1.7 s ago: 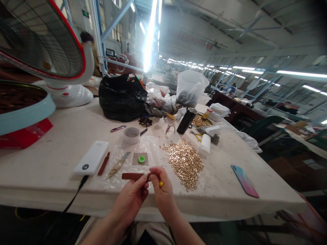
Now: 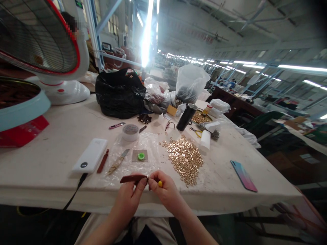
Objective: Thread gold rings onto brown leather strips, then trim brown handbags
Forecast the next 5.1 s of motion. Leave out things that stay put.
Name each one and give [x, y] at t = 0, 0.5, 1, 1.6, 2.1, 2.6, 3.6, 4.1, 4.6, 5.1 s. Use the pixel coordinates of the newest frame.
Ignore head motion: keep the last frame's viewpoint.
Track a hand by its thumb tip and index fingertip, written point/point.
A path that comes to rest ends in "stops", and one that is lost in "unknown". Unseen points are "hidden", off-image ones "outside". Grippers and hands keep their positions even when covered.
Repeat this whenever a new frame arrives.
brown leather strip with gold ring: [133, 178] [138, 171] [140, 172] [147, 168] [154, 167] [152, 171] [155, 171] [157, 174] [157, 175] [159, 178]
yellow-handled awl: [160, 184] [158, 195] [157, 189] [160, 178] [160, 181] [159, 184] [159, 183] [159, 187] [159, 183] [159, 188]
left hand: [145, 179]/[146, 182] [149, 179]/[148, 184] [150, 182]/[149, 185] [150, 184]/[150, 189] [150, 183]/[150, 188] [150, 183]/[147, 190] [146, 188]/[142, 196] stops
right hand: [149, 180]/[150, 185] [150, 189]/[144, 183] [149, 185]/[150, 188] [149, 175]/[152, 175] [149, 177]/[151, 181] [149, 179]/[150, 184] [148, 179]/[149, 184] [149, 182]/[149, 188] stops

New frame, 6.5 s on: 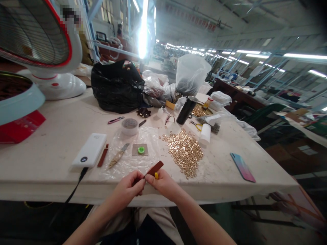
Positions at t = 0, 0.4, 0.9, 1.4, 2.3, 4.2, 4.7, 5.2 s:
brown leather strip with gold ring: [154, 169] [147, 163] [139, 164] [140, 161] stops
yellow-handled awl: [156, 176] [164, 171] [165, 170] [172, 175] [199, 233] [199, 239] stops
knife with wrapped handle: [118, 157] [118, 157] [118, 157] [124, 150] [199, 220] [196, 223] [191, 211] [195, 213]
left hand: [146, 180]/[143, 183] [142, 174]/[138, 177] [133, 171]/[131, 175] [124, 156]/[122, 155] [192, 216]/[189, 222] [192, 224]/[188, 219] stops
right hand: [144, 176]/[147, 181] [163, 155]/[160, 160] [171, 154]/[164, 160] [179, 173]/[171, 172] [198, 232]/[198, 236] [199, 235]/[199, 242] [199, 233]/[199, 240] [198, 232]/[198, 238]

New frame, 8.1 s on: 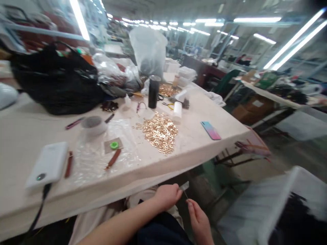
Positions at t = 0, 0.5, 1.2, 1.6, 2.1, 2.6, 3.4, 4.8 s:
brown leather strip with gold ring: [113, 159] [113, 159] [113, 159] [134, 152] [132, 155] [131, 157] [112, 153] [99, 147]
yellow-handled awl: [187, 199] [177, 187] [156, 165] [135, 157] [130, 164] [128, 164] [124, 153] [120, 141]
knife with wrapped handle: [182, 189] [89, 156] [63, 165] stops
left hand: [179, 190]/[175, 193] [93, 163]/[95, 156] [102, 167]/[100, 176] [117, 167]/[119, 175] [118, 170]/[118, 172] [116, 171]/[120, 173] [97, 162]/[94, 171] [91, 154]/[92, 161]

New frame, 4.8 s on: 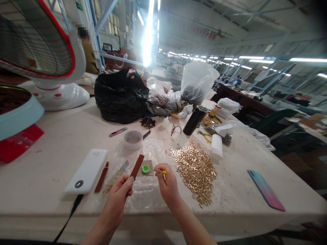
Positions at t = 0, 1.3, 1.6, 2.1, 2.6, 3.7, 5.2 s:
brown leather strip with gold ring: [137, 167] [148, 162] stops
yellow-handled awl: [162, 172] [166, 181] [170, 184] [159, 191] [161, 197] [159, 194] [165, 180]
left hand: [134, 178]/[131, 186] [147, 168]/[144, 171] [147, 170]/[144, 173] [146, 170]/[143, 173] stops
right hand: [158, 170]/[155, 171] [163, 178]/[160, 180] [166, 181]/[163, 182] [155, 189]/[151, 190] [157, 194]/[152, 195] [156, 191]/[152, 193] [165, 177]/[161, 178]

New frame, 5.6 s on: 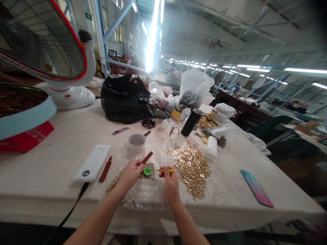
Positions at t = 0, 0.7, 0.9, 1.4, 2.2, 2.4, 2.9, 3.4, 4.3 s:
brown leather strip with gold ring: [147, 159] [147, 157] [150, 158] [156, 172] [163, 184] [164, 185] [162, 195] [122, 174] [42, 171]
yellow-handled awl: [163, 170] [165, 170] [171, 170] [172, 180] [169, 188] [167, 188] [163, 202] [155, 200] [163, 206]
left hand: [144, 165]/[143, 166] [144, 163]/[143, 165] [146, 167]/[144, 169] [148, 183]/[146, 187] [154, 195]/[152, 199] [153, 197]/[148, 200] [150, 211]/[145, 214] [109, 190]/[106, 194] [106, 160]/[108, 164]
right hand: [165, 167]/[161, 170] [167, 167]/[163, 170] [178, 167]/[172, 169] [180, 174]/[173, 177] [159, 184]/[158, 190] [156, 188]/[156, 193] [149, 210]/[152, 210] [145, 203]/[145, 200] [154, 207]/[152, 216]

